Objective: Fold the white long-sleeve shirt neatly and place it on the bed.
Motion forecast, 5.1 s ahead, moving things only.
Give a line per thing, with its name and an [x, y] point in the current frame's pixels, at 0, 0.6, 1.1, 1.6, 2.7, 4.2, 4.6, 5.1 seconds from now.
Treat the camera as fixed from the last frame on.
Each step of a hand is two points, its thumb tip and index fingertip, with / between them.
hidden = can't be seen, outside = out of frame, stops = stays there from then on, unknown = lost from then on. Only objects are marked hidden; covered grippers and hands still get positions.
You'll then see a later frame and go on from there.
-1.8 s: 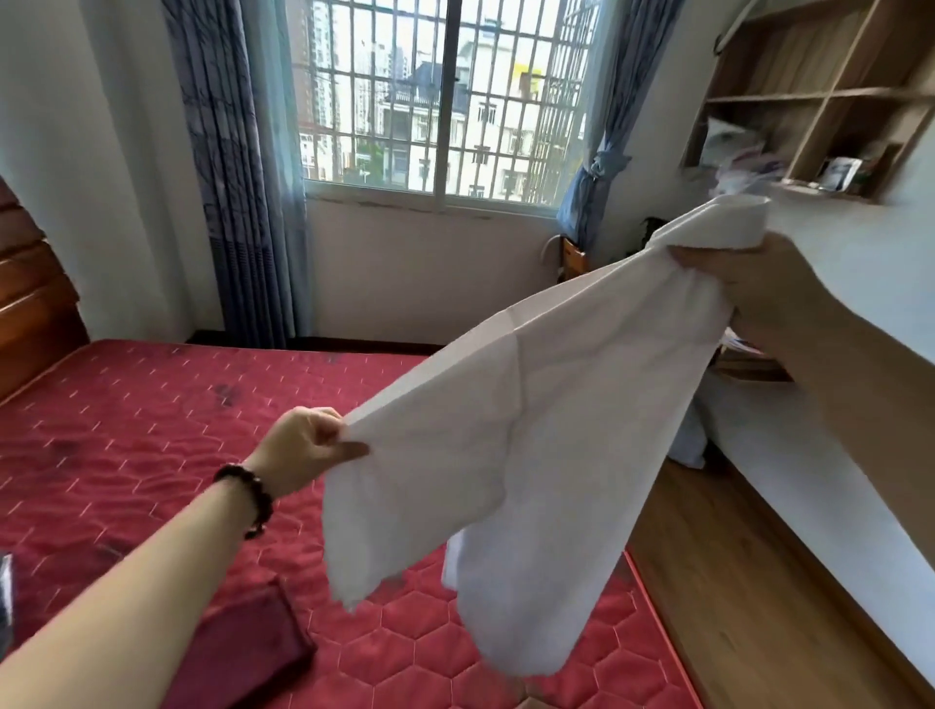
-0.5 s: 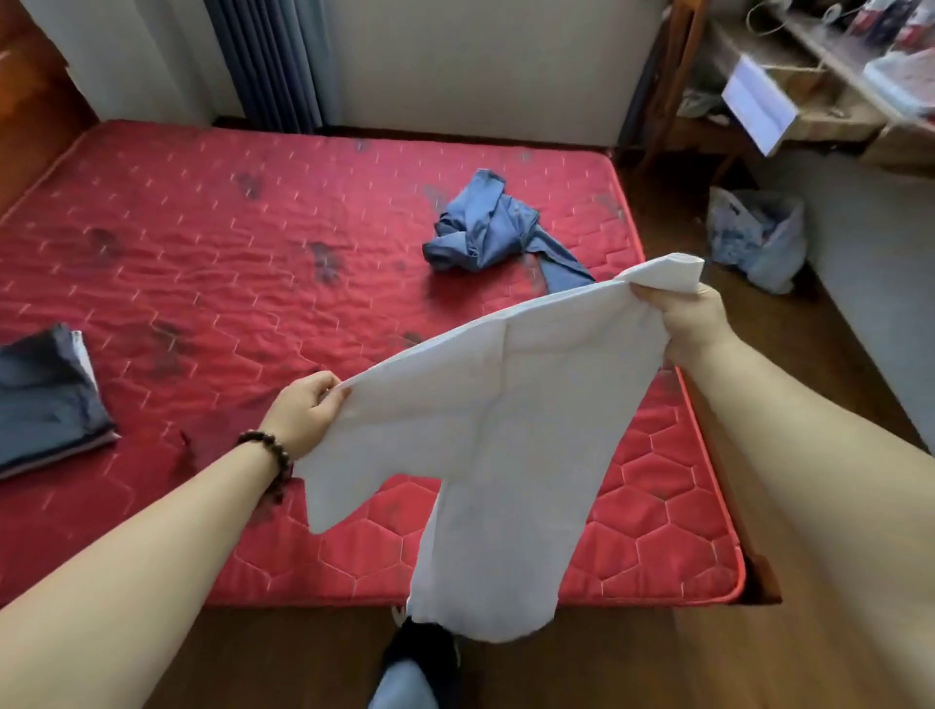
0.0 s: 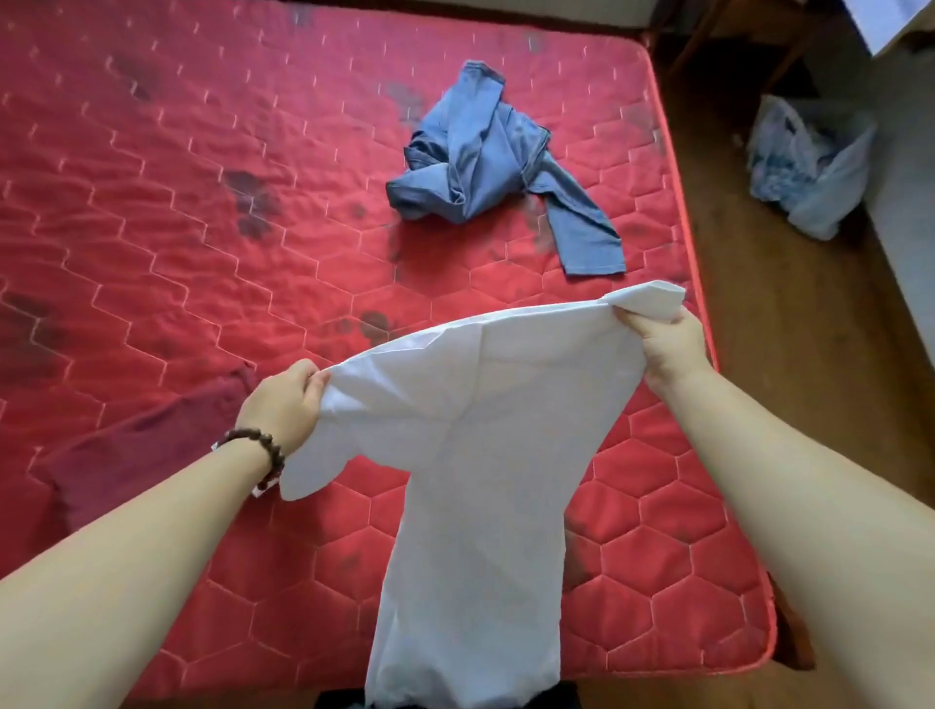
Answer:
white long-sleeve shirt: [482, 482] [493, 445] [495, 430] [496, 389] [486, 406] stops
left hand: [321, 370]/[311, 397] [399, 340]/[370, 334] [454, 324]/[436, 336] [491, 303]/[484, 279] [464, 418]/[457, 381] [434, 522]/[422, 483] [455, 453]/[451, 416] [356, 447]/[323, 402]
right hand: [607, 309]/[616, 303] [560, 309]/[577, 317] [546, 302]/[548, 304] [519, 278]/[525, 262] [491, 419]/[499, 389] [488, 521]/[493, 489] [468, 463]/[480, 429] [402, 407]/[393, 375]

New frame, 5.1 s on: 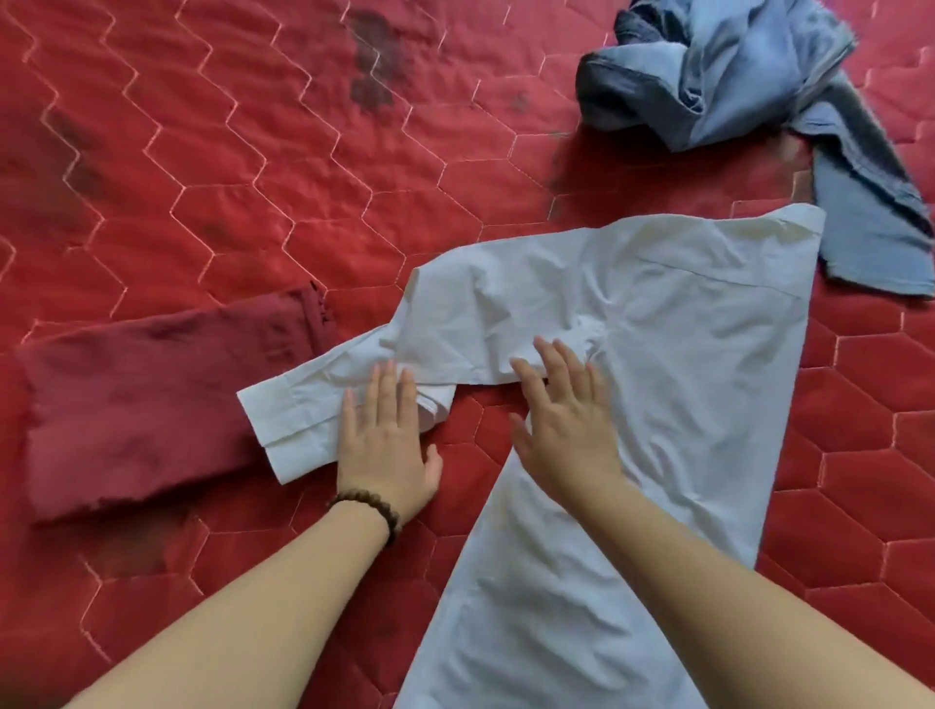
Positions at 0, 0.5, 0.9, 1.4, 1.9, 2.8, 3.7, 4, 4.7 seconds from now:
white long-sleeve shirt: [643, 431] [653, 409] [645, 381] [641, 393] [585, 366] [618, 323] [601, 372] [617, 362] [603, 357]
left hand: [433, 453]/[403, 371] [338, 370]/[352, 378] [205, 223]/[234, 209] [212, 352]/[210, 311] [177, 219]/[198, 222] [264, 265]/[229, 284] [280, 324]/[240, 285] [289, 312]/[249, 275] [331, 254]/[276, 223]
right hand: [519, 417]/[519, 363] [454, 348]/[436, 336] [444, 301]/[440, 285] [334, 357]/[350, 326] [233, 290]/[240, 240] [358, 269]/[377, 261] [326, 323]/[332, 281] [439, 206]/[480, 169] [373, 337]/[347, 322]

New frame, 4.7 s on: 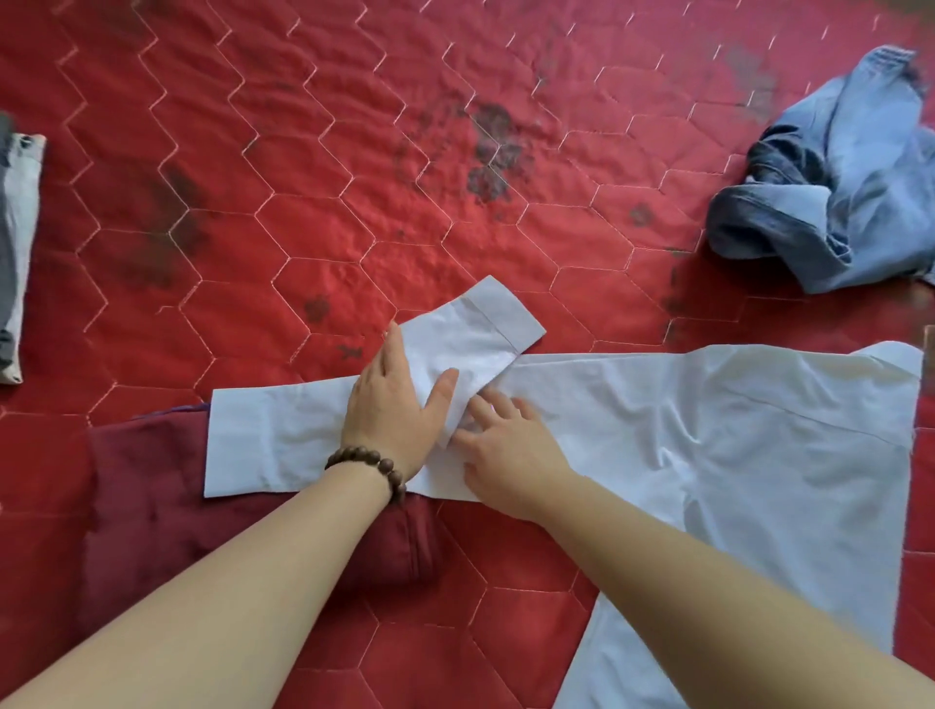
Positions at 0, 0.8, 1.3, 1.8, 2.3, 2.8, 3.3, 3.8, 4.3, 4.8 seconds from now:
white long-sleeve shirt: [745, 534] [748, 565] [724, 583] [706, 592] [740, 603] [713, 624] [751, 595] [787, 581] [786, 548] [756, 572]
left hand: [451, 369]/[392, 322] [431, 361]/[436, 357] [324, 428]/[281, 441] [224, 443]/[246, 485] [233, 455]/[169, 444] [625, 532]/[644, 468] [631, 424]/[609, 367] [691, 364]/[656, 364] [735, 322]/[708, 312] [818, 441]/[815, 387]
right hand: [473, 455]/[444, 431] [467, 474]/[432, 423] [470, 485]/[430, 435] [470, 487]/[446, 445] [538, 476]/[518, 421] [683, 517]/[694, 461] [863, 495]/[930, 491] outside outside [886, 414]/[922, 387]

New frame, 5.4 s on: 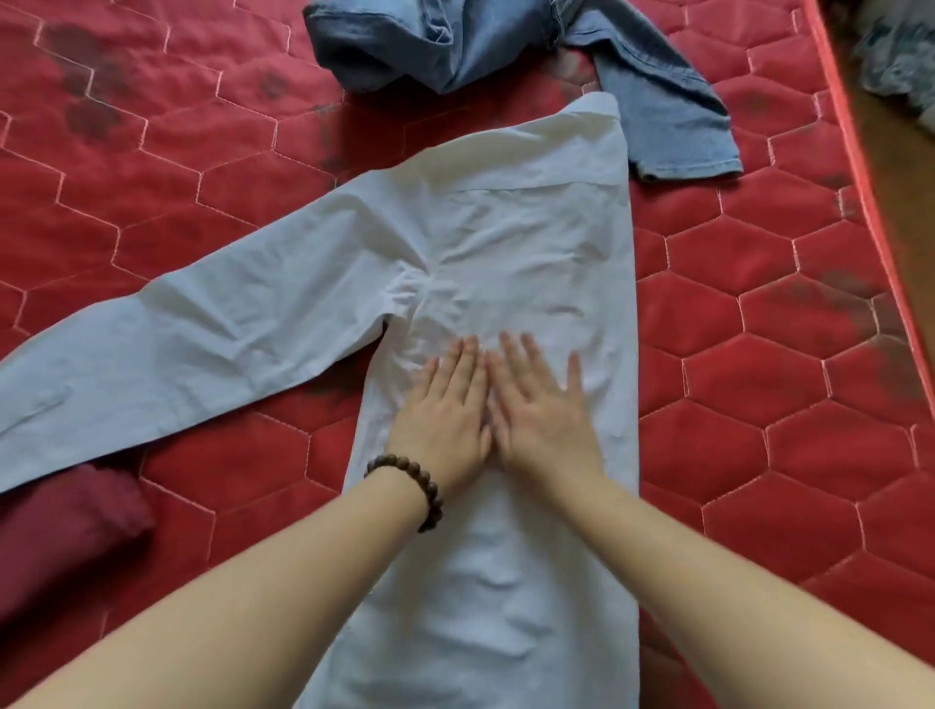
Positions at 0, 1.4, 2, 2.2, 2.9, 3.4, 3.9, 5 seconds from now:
white long-sleeve shirt: [497, 380] [497, 380] [497, 380] [497, 380] [475, 368] [473, 427] [499, 409] [499, 403]
left hand: [494, 404]/[479, 341] outside/[287, 664] outside outside outside [326, 347]/[237, 264] [437, 319]/[443, 245] [385, 357]/[403, 288]
right hand: [495, 401]/[500, 354] outside outside outside outside [316, 166]/[325, 104] [868, 254]/[916, 141] [593, 271]/[625, 226]

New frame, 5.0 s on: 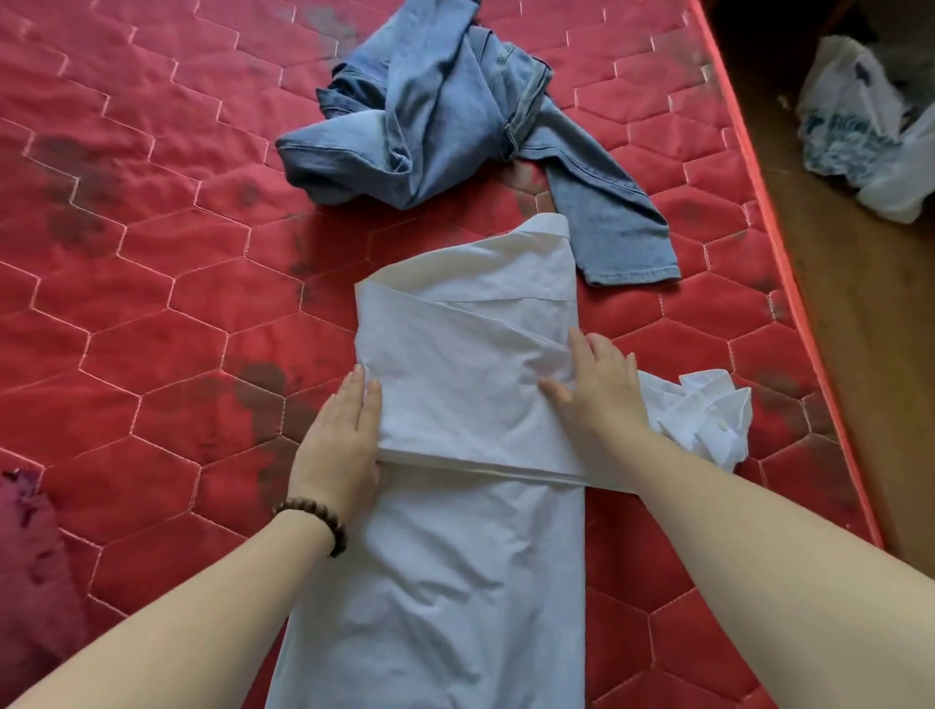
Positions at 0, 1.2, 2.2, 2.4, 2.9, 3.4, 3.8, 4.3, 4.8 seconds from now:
white long-sleeve shirt: [460, 490] [428, 476] [453, 471] [453, 471] [453, 471] [442, 461] [448, 481] [445, 481] [460, 480]
left hand: [342, 461]/[362, 393] [366, 428]/[366, 398] [492, 403]/[470, 343] [570, 419]/[565, 369] [569, 427]/[563, 374] [561, 428]/[560, 368] [587, 373]/[572, 398] [387, 386]/[364, 359] [374, 399]/[369, 361]
right hand: [542, 374]/[573, 330] [366, 307]/[366, 291] [679, 441]/[692, 397] [576, 414]/[578, 366] [710, 454]/[728, 413] [711, 433]/[733, 441] [556, 441]/[542, 416] [501, 430]/[508, 375] [481, 405]/[487, 366]

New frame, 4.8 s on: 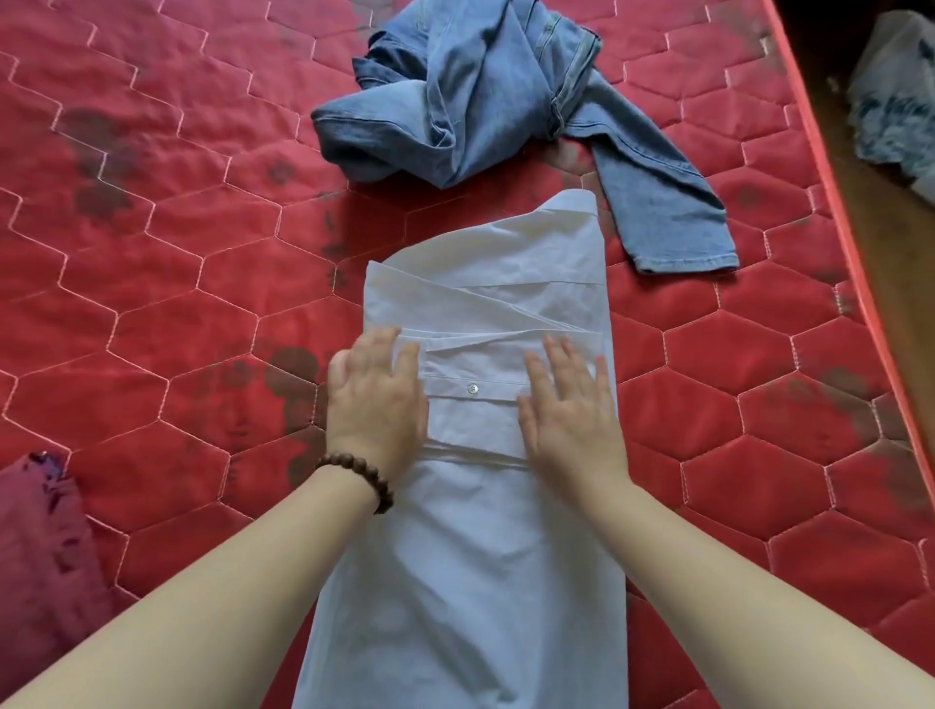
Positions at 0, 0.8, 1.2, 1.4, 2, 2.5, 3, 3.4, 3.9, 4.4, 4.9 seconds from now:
white long-sleeve shirt: [479, 475] [479, 475] [479, 475] [479, 475] [479, 475] [479, 475] [479, 475] [479, 475] [479, 475] [479, 475] [479, 510]
left hand: [412, 390]/[406, 349] [455, 398]/[433, 337] [455, 404]/[433, 345] [452, 412]/[435, 357] [452, 410]/[434, 349] [453, 405]/[432, 346] [465, 403]/[438, 332] [445, 555]/[432, 483] [366, 706]/[342, 612] outside outside
right hand: [525, 398]/[531, 357] [506, 375]/[531, 328] [521, 350]/[535, 303] [390, 321]/[366, 288] [516, 282]/[504, 243] [502, 328]/[516, 273] [518, 449]/[529, 389] [481, 550]/[497, 484] outside/[584, 647] outside outside

